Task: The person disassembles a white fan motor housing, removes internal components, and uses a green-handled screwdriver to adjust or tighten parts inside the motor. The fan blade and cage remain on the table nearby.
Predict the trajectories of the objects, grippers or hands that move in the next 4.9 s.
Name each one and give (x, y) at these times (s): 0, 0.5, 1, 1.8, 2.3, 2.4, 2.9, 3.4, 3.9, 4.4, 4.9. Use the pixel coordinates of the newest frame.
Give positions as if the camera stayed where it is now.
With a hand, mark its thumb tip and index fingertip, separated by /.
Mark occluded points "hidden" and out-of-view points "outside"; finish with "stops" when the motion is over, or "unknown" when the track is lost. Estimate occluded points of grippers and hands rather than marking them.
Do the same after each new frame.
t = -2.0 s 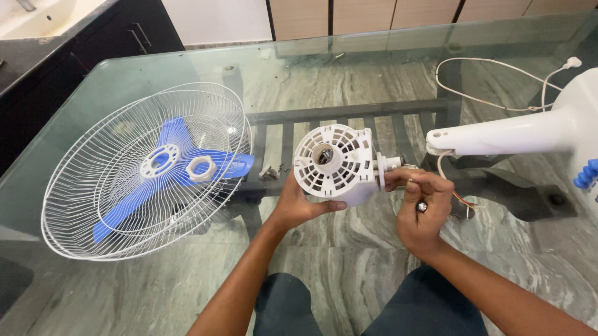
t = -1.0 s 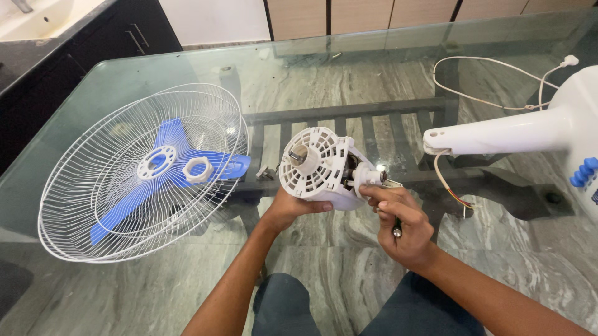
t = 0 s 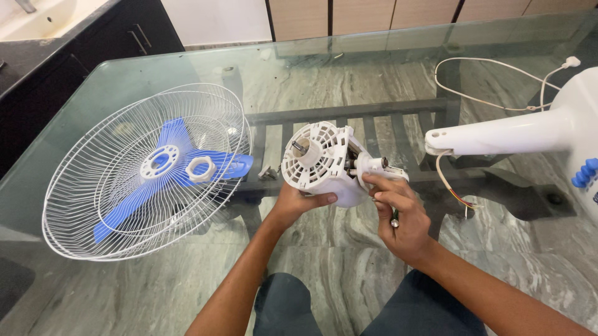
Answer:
white fan motor housing: (329, 165) (329, 164) (335, 160) (324, 162) (330, 172) (330, 172) (337, 163) (348, 163) (354, 163) (358, 173) (359, 164)
green-handled screwdriver: (394, 218) (396, 214) (401, 205) (397, 200) (405, 195) (407, 194) (415, 188) (419, 176) stops
left hand: (335, 200)/(329, 165) (339, 197)/(329, 163) (347, 191)/(333, 162) (321, 194)/(318, 160) (321, 210)/(325, 175) (321, 210)/(325, 176) (346, 195)/(325, 156) (362, 193)/(326, 148) (353, 186)/(317, 139) (381, 133)/(373, 128) (371, 116)/(367, 129)
right hand: (375, 197)/(381, 192) (375, 194)/(383, 189) (384, 187)/(387, 179) (384, 181)/(389, 174) (389, 191)/(391, 192) (390, 192)/(392, 192) (400, 167)/(404, 162) (408, 156)/(413, 152) stops

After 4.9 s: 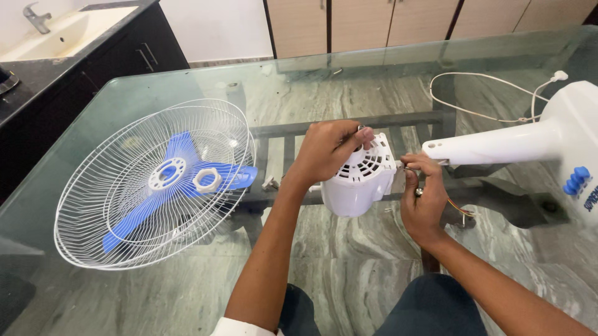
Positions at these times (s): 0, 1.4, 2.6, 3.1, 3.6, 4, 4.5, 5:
white fan motor housing: (360, 175) (378, 184) (377, 176) (374, 173) (373, 161) (384, 164) stops
green-handled screwdriver: (419, 191) (428, 181) (415, 180) (408, 176) (407, 158) (421, 141) (420, 135) (436, 125)
left hand: (370, 131)/(367, 142) (395, 179)/(387, 176) (385, 163)/(382, 160) (381, 157)/(381, 156) (382, 133)/(377, 147) (396, 113)/(387, 133) (396, 103)/(387, 127) (394, 103)/(387, 125)
right hand: (409, 168)/(412, 164) (412, 193)/(408, 193) (401, 196)/(402, 194) (394, 193)/(403, 191) (389, 170)/(397, 174) (403, 152)/(411, 157) (393, 148)/(409, 153) (399, 144)/(406, 139)

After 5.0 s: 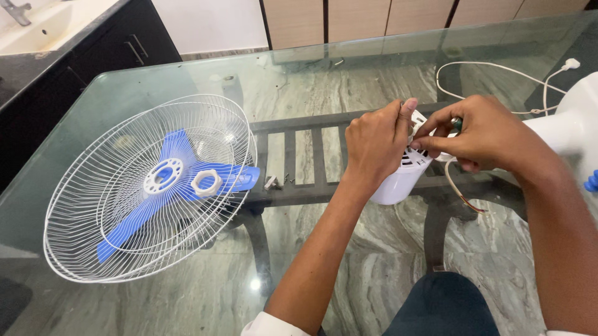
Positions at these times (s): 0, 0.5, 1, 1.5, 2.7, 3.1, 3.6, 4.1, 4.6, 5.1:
green-handled screwdriver: (455, 125) (441, 128) (444, 127) (467, 112) (454, 130) (441, 136) (462, 116) (448, 138) (438, 137) (437, 140)
right hand: (416, 145)/(422, 140) (409, 146)/(419, 143) (412, 142)/(425, 145) (432, 121)/(442, 106) (419, 148)/(419, 133) (414, 151)/(415, 141) (427, 136)/(438, 116) (422, 151)/(416, 139) (419, 152)/(412, 141) (420, 154)/(416, 145)

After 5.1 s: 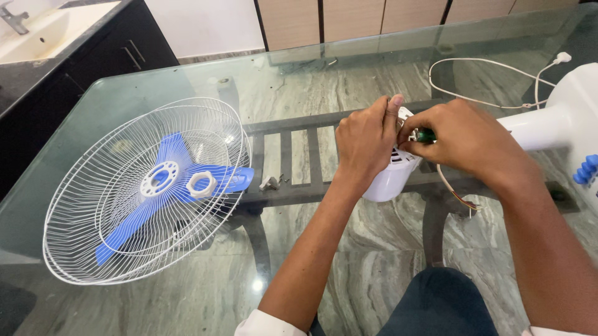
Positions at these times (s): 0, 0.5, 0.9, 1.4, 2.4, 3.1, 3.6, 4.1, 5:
green-handled screwdriver: (424, 136) (425, 135) (440, 111) (428, 109) (421, 111) (416, 107) (416, 113) (411, 113) (412, 108)
right hand: (408, 151)/(405, 142) (404, 151)/(404, 141) (426, 105)/(412, 94) (431, 95)/(428, 83) (426, 101)/(420, 88) (402, 102)/(415, 75) (411, 110)/(409, 85) (414, 112)/(396, 84) (400, 106)/(412, 74)

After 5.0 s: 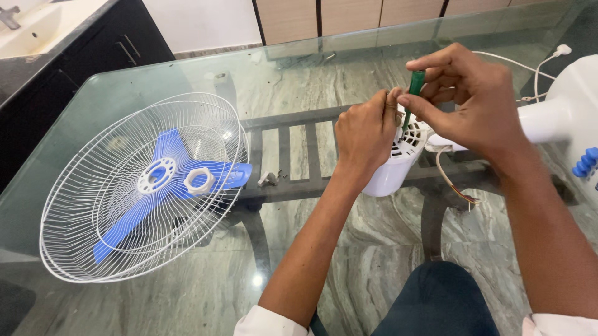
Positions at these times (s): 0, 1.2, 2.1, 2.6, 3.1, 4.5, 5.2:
right hand: (399, 98)/(411, 64) (410, 98)/(428, 67) (404, 107)/(416, 73) (404, 106)/(415, 74) (409, 100)/(419, 78) (408, 99)/(433, 69) (397, 104)/(406, 73)

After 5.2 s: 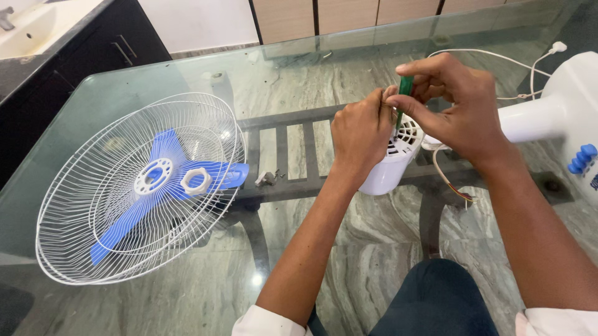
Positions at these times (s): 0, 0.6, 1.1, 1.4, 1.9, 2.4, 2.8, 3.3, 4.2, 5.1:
green-handled screwdriver: (402, 99) (409, 96) (413, 98) (408, 102) (407, 97) (435, 111) (421, 124) (416, 122) (422, 122) (420, 125)
right hand: (392, 101)/(401, 70) (398, 97)/(424, 74) (410, 94)/(436, 75) (404, 104)/(426, 78) (393, 100)/(418, 67) (409, 131)/(407, 120) (403, 143)/(395, 132) (403, 138)/(400, 127) (404, 140)/(396, 128) (401, 143)/(397, 130)

